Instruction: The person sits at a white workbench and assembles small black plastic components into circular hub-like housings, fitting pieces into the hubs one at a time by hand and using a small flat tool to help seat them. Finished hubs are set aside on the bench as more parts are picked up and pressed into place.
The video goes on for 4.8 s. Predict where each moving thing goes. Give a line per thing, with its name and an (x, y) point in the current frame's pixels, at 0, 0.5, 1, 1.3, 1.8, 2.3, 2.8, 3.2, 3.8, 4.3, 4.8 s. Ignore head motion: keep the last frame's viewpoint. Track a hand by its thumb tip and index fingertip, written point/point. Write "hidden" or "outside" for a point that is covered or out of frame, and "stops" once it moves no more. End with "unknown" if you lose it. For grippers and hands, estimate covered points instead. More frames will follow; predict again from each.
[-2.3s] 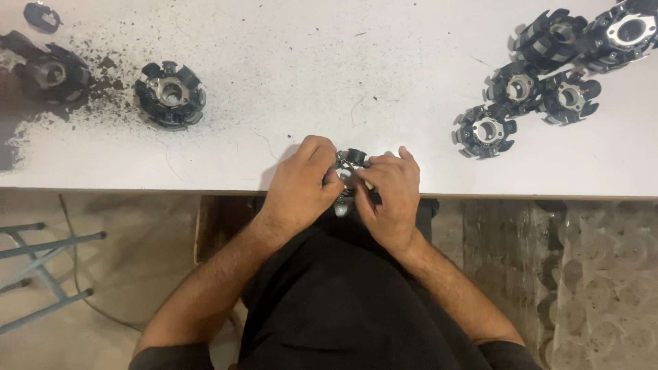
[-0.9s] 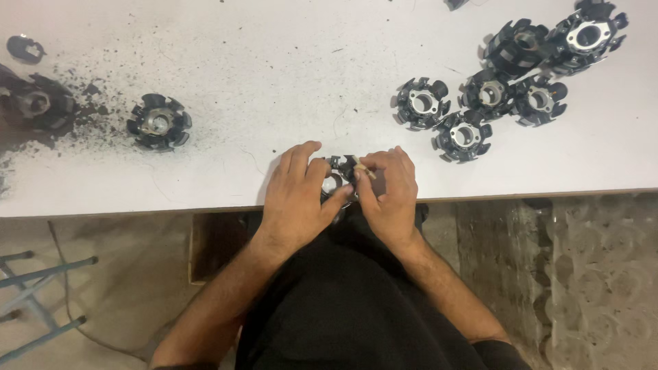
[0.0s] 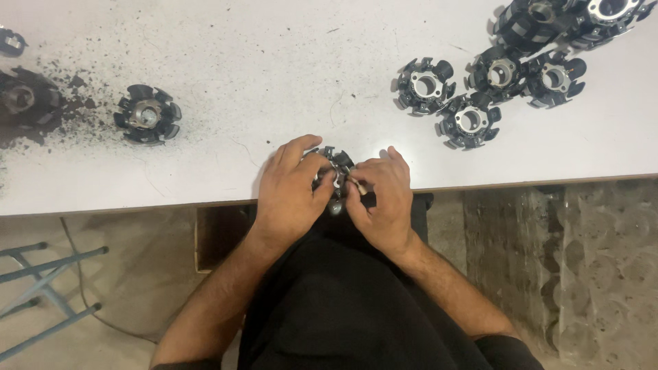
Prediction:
black hub with metal centre: (329, 177) (326, 177) (328, 176) (324, 175) (323, 177) (328, 180) (328, 185) (328, 186) (327, 184) (325, 183) (379, 121)
small blade with taped handle: (356, 184) (351, 185) (350, 179) (346, 182) (354, 175) (362, 177) (359, 181) (347, 186) (339, 186) (325, 183) (380, 140)
left hand: (330, 179)/(325, 170) (324, 179)/(321, 170) (329, 172)/(322, 171) (323, 174)/(317, 173) (312, 175)/(302, 160) (320, 173)/(319, 160) (324, 179)/(327, 164) (319, 182)/(320, 168) (315, 188)/(312, 174) (304, 185)/(301, 177) (160, 125)/(49, 83)
right hand: (350, 185)/(356, 173) (344, 185)/(346, 175) (344, 181)/(346, 171) (341, 183)/(342, 172) (349, 173)/(354, 165) (352, 175)/(357, 166) (352, 185)/(356, 174) (342, 193)/(344, 184) (337, 195)/(337, 183) (323, 188)/(321, 183) (374, 144)/(381, 136)

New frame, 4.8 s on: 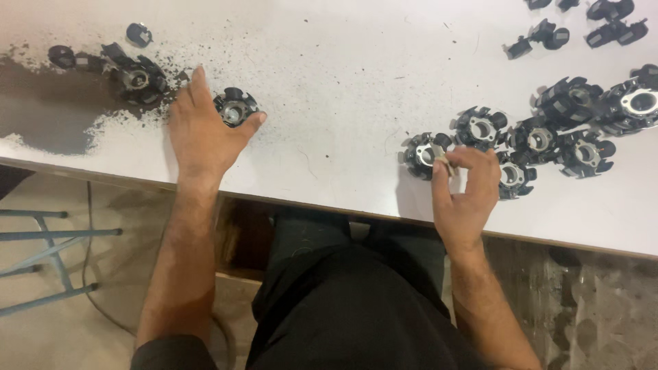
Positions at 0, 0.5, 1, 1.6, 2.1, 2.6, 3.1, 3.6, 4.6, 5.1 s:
black hub with metal centre: (234, 110) (349, 190) (352, 187) (355, 186) (353, 186) (354, 187) (357, 193) (360, 196) (353, 195) (353, 190)
small blade with taped handle: (444, 163) (414, 191) (379, 188) (381, 187) (372, 186) (391, 186) (397, 191) (395, 190) (367, 191) (362, 183)
left hand: (261, 117)/(196, 68) (360, 218)/(361, 159) (358, 184)/(356, 176) (364, 179)/(358, 176) (353, 180)/(350, 178) (350, 161)/(368, 143) (368, 171)/(364, 169) (367, 186)/(367, 177) (343, 184)/(342, 176) (342, 186)/(339, 178)
right hand: (437, 166)/(447, 159) (411, 196)/(421, 190) (372, 191)/(378, 180) (374, 188)/(378, 178) (369, 187)/(371, 179) (386, 185)/(391, 178) (390, 190)/(397, 184) (387, 191)/(392, 182) (366, 197)/(368, 186) (360, 186)/(360, 179)

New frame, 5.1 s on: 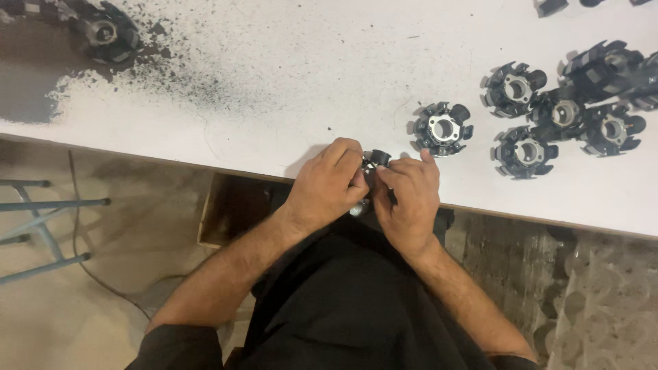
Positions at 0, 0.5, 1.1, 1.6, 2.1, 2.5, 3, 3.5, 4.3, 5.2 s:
black hub with metal centre: (367, 178) (435, 132) (453, 124) (457, 119) stops
black hub with metal centre: (105, 34) (134, 43) (353, 139) (374, 175) (377, 168) (379, 169) (373, 176) stops
small blade with taped handle: (381, 175) (459, 131) (485, 117) (450, 152) (476, 167) (448, 168) (421, 158) (410, 145) stops
left hand: (357, 176)/(355, 168) (170, 81)/(75, 28) (359, 174)/(350, 90) (365, 203)/(401, 128) (392, 203)/(372, 112) (375, 138)/(377, 106) (364, 173)/(392, 131) (366, 155)/(370, 143) (372, 153)/(374, 146) (383, 141)/(383, 136)
right hand: (378, 177)/(381, 171) (452, 129)/(460, 123) (479, 119)/(489, 113) (451, 160)/(463, 149) (471, 173)/(488, 164) (449, 174)/(458, 167) (419, 174)/(417, 163) (365, 202)/(406, 148) stops

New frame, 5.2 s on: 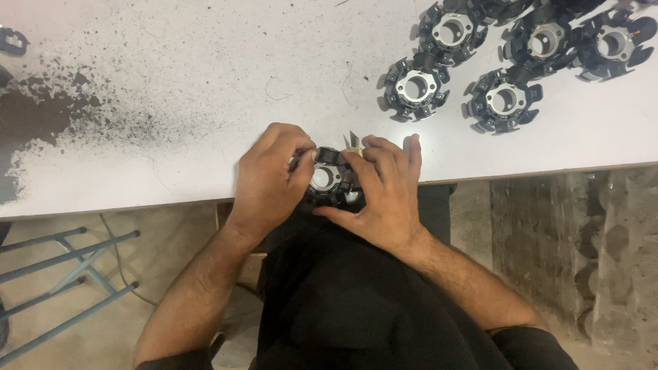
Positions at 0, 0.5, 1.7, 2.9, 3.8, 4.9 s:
black hub with metal centre: (504, 5) (504, 5) (504, 5) (504, 5) (504, 5) outside
black hub with metal centre: (324, 179) (325, 177) (332, 172) (424, 49) (580, 75) outside
black hub with metal centre: (503, 100) (503, 100) (503, 100) (519, 67) outside outside
black hub with metal centre: (541, 43) (541, 43) (541, 43) (518, 71) outside hidden
small blade with taped handle: (354, 147) (340, 186) (304, 185) (421, 163) stops
left hand: (311, 152)/(308, 147) (295, 170)/(293, 165) (273, 184)/(268, 175) (498, 89)/outside outside outside
right hand: (320, 215)/(347, 154) (338, 196)/(341, 184) (303, 188)/(297, 187) (535, 97)/(572, 76) outside outside

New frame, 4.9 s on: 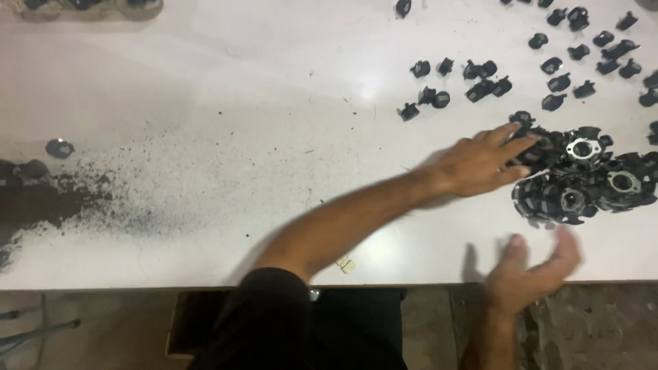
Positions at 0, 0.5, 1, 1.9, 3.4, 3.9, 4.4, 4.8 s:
small blade with taped handle: (345, 264) (361, 243) (172, 185) (281, 219) (323, 272) (273, 274) stops
bunch of small black coils: (23, 169) (23, 169) (23, 169) (129, 116) (239, 219) (226, 225) stops
left hand: (538, 172)/(545, 131) (114, 126)/(110, 111) (160, 327)/(170, 285) (85, 133)/(81, 118) (240, 263)/(249, 256) (233, 299)/(243, 276) (234, 312)/(237, 304) (237, 302)/(235, 298)
right hand: (515, 232)/(555, 226) (340, 240)/(350, 237) (154, 184)/(158, 164) (269, 223)/(276, 227) (318, 283)/(324, 272) (263, 307)/(263, 287) (253, 306)/(260, 288) (253, 309)/(262, 286)

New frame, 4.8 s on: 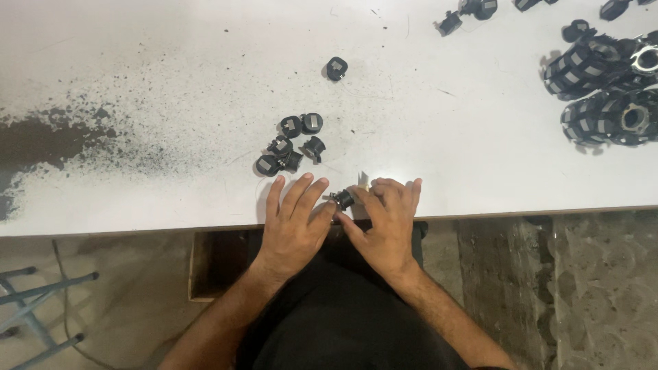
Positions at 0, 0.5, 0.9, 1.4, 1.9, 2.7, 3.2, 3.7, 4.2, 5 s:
small blade with taped handle: (363, 184) (348, 216) (348, 214) (348, 214) (349, 214) (346, 220) (345, 217) (357, 217) (360, 182) (366, 183)
left hand: (330, 211)/(329, 205) (329, 209)/(328, 204) (335, 207)/(333, 204) (332, 206)/(331, 201) (337, 203)/(335, 199) (329, 207)/(329, 201) (329, 209)/(330, 204) (323, 215)/(316, 196) (335, 202)/(333, 193) (338, 201)/(339, 194)
right hand: (344, 219)/(355, 194) (344, 219)/(348, 211) (344, 216)/(349, 210) (343, 216)/(349, 210) (344, 216)/(349, 211) (345, 224)/(348, 223) (342, 223)/(346, 223) (359, 224)/(349, 222) (344, 213)/(353, 191) (349, 213)/(359, 193)

